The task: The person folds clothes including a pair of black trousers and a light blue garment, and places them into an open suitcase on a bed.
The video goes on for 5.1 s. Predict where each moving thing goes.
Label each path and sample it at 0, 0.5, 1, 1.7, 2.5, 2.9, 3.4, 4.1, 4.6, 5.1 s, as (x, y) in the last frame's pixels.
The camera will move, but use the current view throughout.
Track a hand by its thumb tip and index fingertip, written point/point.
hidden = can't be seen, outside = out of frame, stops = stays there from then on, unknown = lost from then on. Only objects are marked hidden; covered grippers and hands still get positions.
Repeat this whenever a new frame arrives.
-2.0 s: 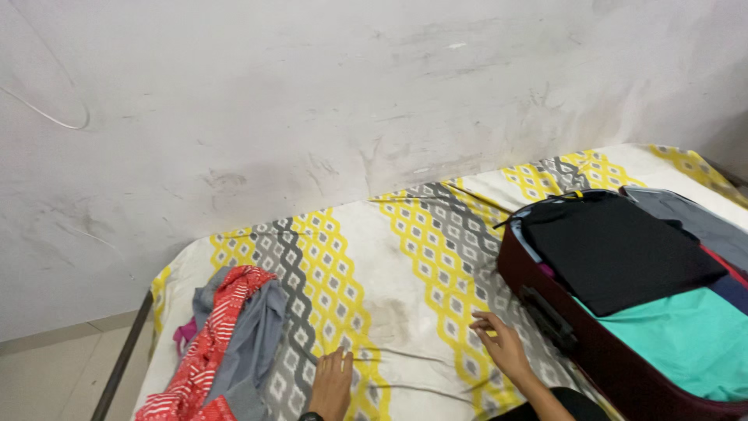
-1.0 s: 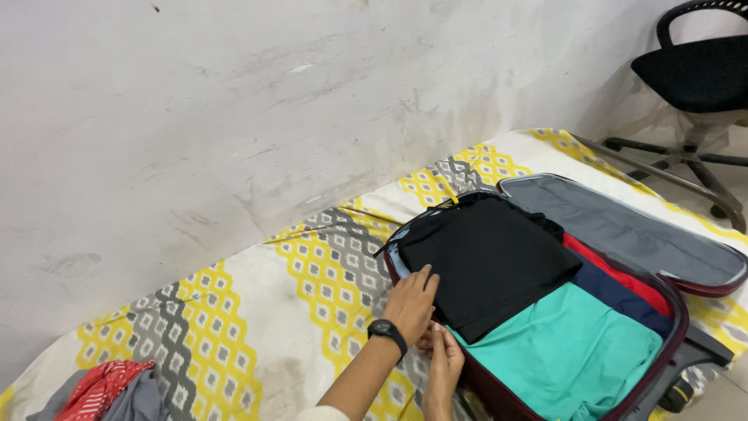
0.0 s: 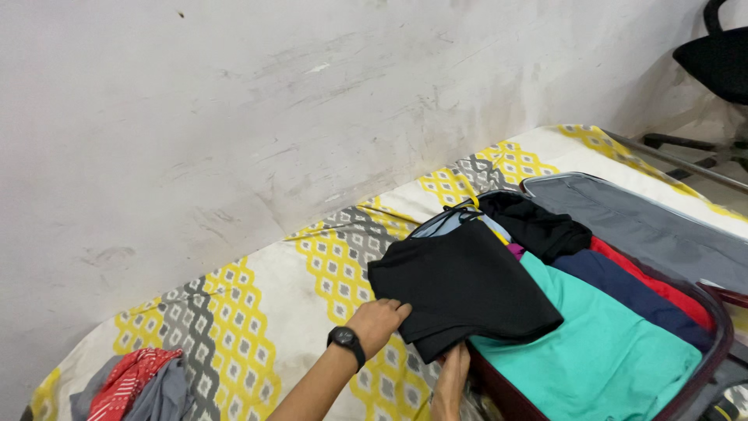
black trousers: (462, 288) (376, 356) (294, 381) outside outside outside outside outside outside outside
left hand: (388, 321)/(404, 307) (312, 407)/(335, 380) (216, 413)/(235, 382) outside outside/(266, 417) outside/(250, 411) outside/(195, 415) outside outside outside
right hand: (460, 334)/(443, 333) (409, 343)/(426, 349) (348, 403)/(345, 386) outside/(367, 417) outside outside/(287, 407) (363, 357)/(369, 340) (387, 372)/(398, 345) (382, 404)/(385, 373) outside

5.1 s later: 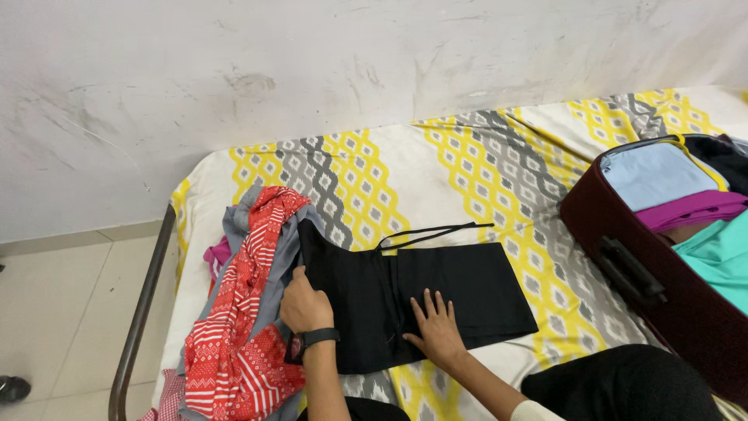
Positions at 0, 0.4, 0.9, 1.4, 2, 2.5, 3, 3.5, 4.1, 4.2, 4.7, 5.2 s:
black trousers: (407, 299) (408, 302) (427, 300) (449, 300) (449, 301) (454, 299) (443, 294) (427, 300) (434, 297) stops
left hand: (306, 289)/(301, 270) (323, 285)/(320, 267) (335, 283)/(334, 265) (336, 286)/(334, 265) (336, 287)/(337, 268) (338, 287)/(339, 267) (330, 285)/(329, 264) (314, 292)/(312, 271) (395, 309)/(374, 300) (400, 317)/(373, 302) (395, 306)/(369, 304) (361, 303)/(355, 290)
right hand: (407, 339)/(415, 297) (436, 317)/(421, 297) (545, 267)/(546, 265) (599, 286)/(637, 285) (515, 320)/(512, 302) (558, 317)/(553, 286) (445, 338)/(446, 317) (384, 340)/(398, 318) (387, 338)/(391, 322) (389, 338)/(391, 326) (391, 344)/(384, 332) (394, 355)/(389, 328)

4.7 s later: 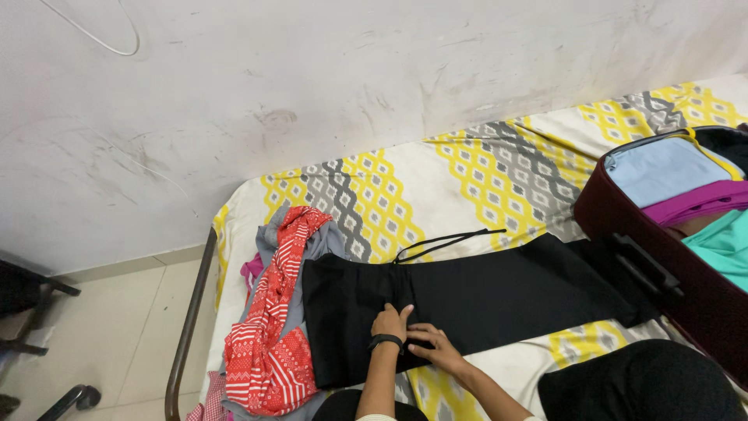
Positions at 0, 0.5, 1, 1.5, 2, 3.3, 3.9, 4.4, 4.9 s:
black trousers: (450, 304) (453, 305) (434, 309) (392, 318) (404, 315) (415, 304) (411, 310) (403, 315) (394, 312)
left hand: (414, 313)/(390, 312) (381, 310)/(376, 298) (276, 285)/(276, 265) (137, 344)/(138, 323) (243, 297)/(217, 288) (401, 332)/(403, 329) (389, 306)/(388, 304) (367, 273)/(361, 282) (350, 273)/(348, 275)
right hand: (410, 348)/(404, 337) (413, 358)/(408, 333) (409, 376)/(401, 336) (404, 376)/(397, 338) (408, 377)/(399, 338) (468, 334)/(466, 335) (488, 342)/(485, 330) (503, 298)/(503, 302) (505, 290)/(494, 293)

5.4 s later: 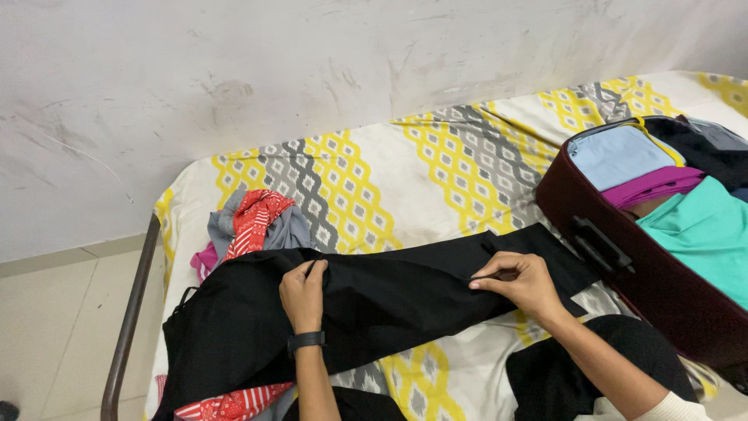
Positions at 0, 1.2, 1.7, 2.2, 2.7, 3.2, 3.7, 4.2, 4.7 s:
black trousers: (368, 302) (386, 297) (373, 295) (389, 290) (366, 288) (367, 284) (389, 285) (406, 281) (421, 267)
left hand: (321, 258)/(318, 262) (356, 260)/(365, 262) (325, 269)/(328, 268) (375, 261)/(378, 263) (431, 275)/(422, 284) (422, 274)/(410, 275) (492, 223)/(484, 218) (569, 218)/(563, 210) (489, 322)/(467, 250)
right hand: (477, 283)/(476, 278) (423, 285)/(412, 273) (427, 322)/(430, 316) (417, 302)/(427, 303) (436, 282)/(442, 286) (483, 284)/(485, 272) (527, 270)/(561, 256) (510, 264)/(511, 241) (612, 216)/(599, 204)

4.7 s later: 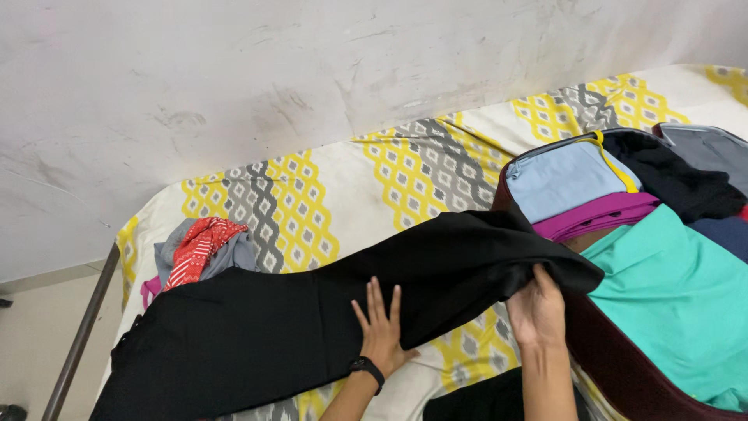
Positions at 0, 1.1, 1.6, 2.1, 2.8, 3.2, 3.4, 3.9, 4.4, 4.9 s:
black trousers: (339, 310) (179, 142) (191, 172) (297, 255) (317, 189) (323, 173) (253, 207) (197, 247) (114, 333) (136, 316)
left hand: (421, 365)/(398, 287) (154, 127)/(140, 109) (181, 99)/(211, 66) (361, 100)/(371, 77) (268, 91)/(282, 69) (365, 273)/(262, 156) (367, 282)/(236, 229) (181, 302)/(161, 244) (98, 380)/(74, 344) (185, 332)/(137, 302)
right hand: (537, 259)/(527, 243) (475, 281)/(469, 271) (415, 306)/(426, 293) (314, 172)/(365, 94) (334, 222)/(365, 139) (368, 121)/(358, 107) (304, 123)/(284, 116) (300, 153)/(292, 160) (210, 249)/(217, 265) (168, 279)/(205, 243)

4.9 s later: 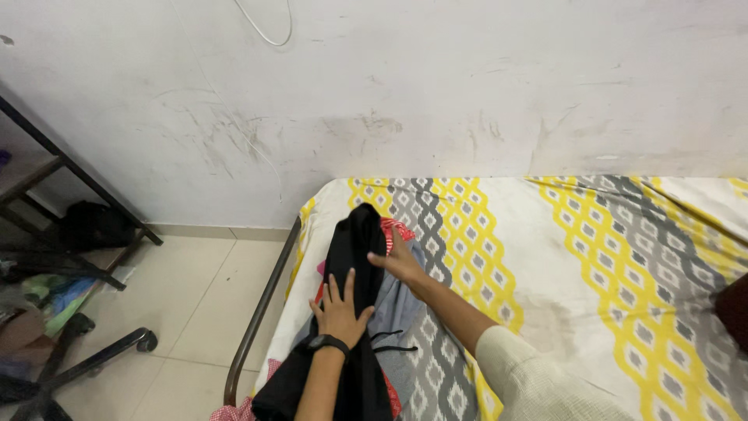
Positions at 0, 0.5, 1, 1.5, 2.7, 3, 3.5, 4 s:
black trousers: (353, 281) (362, 266) stops
turquoise garment: outside outside outside outside outside outside outside (657, 368)
left hand: (370, 310)/(341, 267) (374, 328)/(365, 297) (377, 342)/(364, 311) (598, 325)/(597, 288) outside outside outside (620, 360)/(619, 358)
right hand: (369, 254)/(395, 230) (379, 371)/(379, 330) (459, 374)/(433, 349) outside outside outside outside outside/(681, 370)

